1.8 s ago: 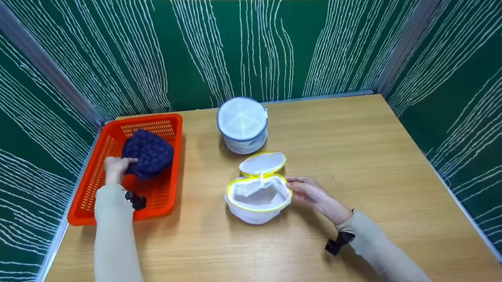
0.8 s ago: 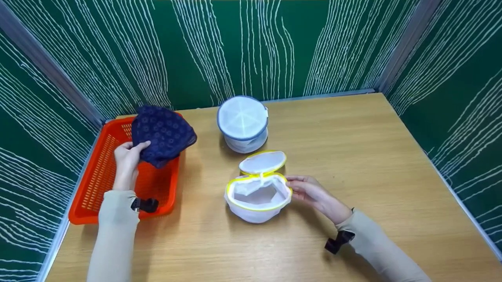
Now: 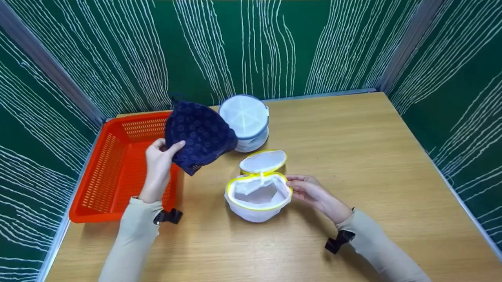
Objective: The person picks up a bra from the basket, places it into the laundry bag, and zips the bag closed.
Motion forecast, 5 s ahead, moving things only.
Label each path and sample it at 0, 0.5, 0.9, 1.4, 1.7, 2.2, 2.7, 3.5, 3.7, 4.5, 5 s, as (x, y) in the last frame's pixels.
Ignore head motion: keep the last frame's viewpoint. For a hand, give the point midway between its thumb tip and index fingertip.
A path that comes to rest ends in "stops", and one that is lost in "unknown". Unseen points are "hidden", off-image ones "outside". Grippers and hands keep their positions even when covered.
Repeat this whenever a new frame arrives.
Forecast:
navy lace bra: (198, 136) (227, 145) (244, 156) (254, 169) (256, 179) (254, 183) (263, 199) (264, 198) (264, 201) (266, 200) (264, 194)
white mesh laundry bag with yellow zipper: (258, 193) (258, 194) (258, 197) (258, 200) (257, 201) (259, 201) (262, 194) (263, 197) (262, 198) (261, 202) (260, 203)
left hand: (189, 142) (219, 150) (236, 158) (241, 170) (245, 176) (243, 183) (249, 195) (256, 196) (256, 197) (265, 191) (262, 184)

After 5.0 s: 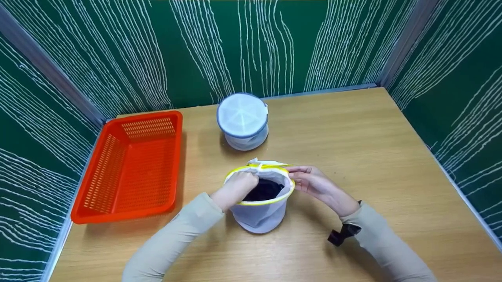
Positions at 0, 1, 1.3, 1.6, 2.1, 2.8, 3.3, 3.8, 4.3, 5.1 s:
left hand: (262, 181) (245, 160) (249, 157) (250, 158) (260, 159) (259, 162) (256, 157) (253, 156) (249, 158) (246, 167)
right hand: (298, 172) (302, 167) (303, 166) (304, 163) (302, 164) (305, 166) (305, 161) (304, 156) (303, 154) (300, 161)

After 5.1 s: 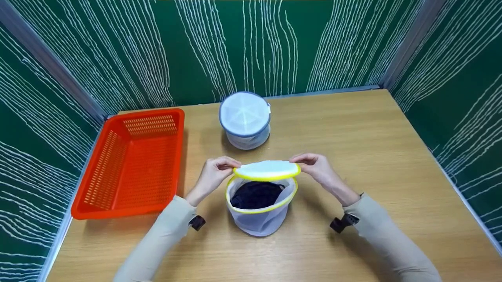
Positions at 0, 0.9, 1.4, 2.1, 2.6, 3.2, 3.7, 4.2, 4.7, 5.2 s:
white mesh laundry bag with yellow zipper: (262, 200) (264, 199) (264, 199) (265, 203) (265, 206) (264, 210) stops
left hand: (248, 166) (246, 173) (251, 172) (257, 180) (259, 186) (264, 194) (261, 186) (270, 183) stops
right hand: (302, 162) (300, 168) (294, 162) (281, 165) (279, 177) (280, 183) stops

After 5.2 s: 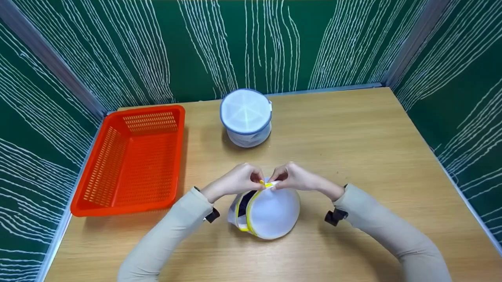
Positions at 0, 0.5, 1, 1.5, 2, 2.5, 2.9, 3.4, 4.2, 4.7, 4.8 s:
white mesh laundry bag with yellow zipper: (266, 210) (267, 210) (273, 205) (275, 201) (276, 199) (276, 197) (277, 199) (277, 201) (282, 191) stops
left hand: (273, 185) (265, 182) (256, 186) (251, 195) (255, 188) (260, 178) (266, 178) (262, 184) (254, 198) (259, 206) (259, 206)
right hand: (280, 186) (281, 183) (291, 174) (298, 175) (289, 167) (275, 169) (276, 174) (282, 175) (296, 159) (299, 157) (299, 158)

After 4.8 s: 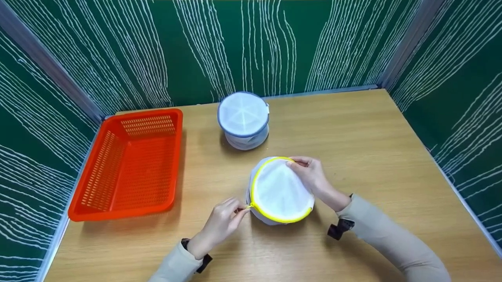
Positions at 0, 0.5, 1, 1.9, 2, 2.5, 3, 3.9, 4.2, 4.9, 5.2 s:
white mesh laundry bag with yellow zipper: (281, 190) (276, 194) (273, 190) (276, 194) (276, 194) (278, 192) (276, 183) stops
left hand: (258, 209) (251, 198) (247, 183) (257, 178) (257, 179) (257, 192) (264, 206) (274, 210) (276, 211) (264, 197) (263, 195)
right hand: (297, 160) (298, 163) (284, 158) (270, 166) (271, 167) (278, 161) (284, 151) (289, 149) (290, 150) (296, 152) (305, 157)

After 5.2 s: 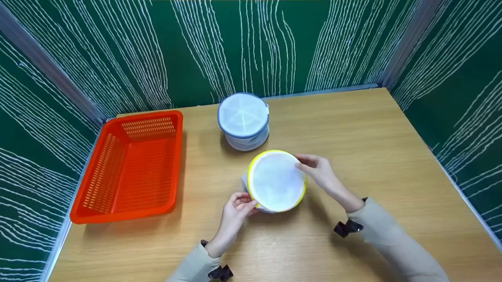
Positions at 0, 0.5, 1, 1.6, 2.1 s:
white mesh laundry bag with yellow zipper: (275, 182) (274, 179) (266, 169) (258, 160) (258, 160)
left hand: (263, 196) (261, 188) (248, 165) (241, 149) (242, 146)
right hand: (305, 158) (309, 162) (302, 151) (296, 146) (295, 148)

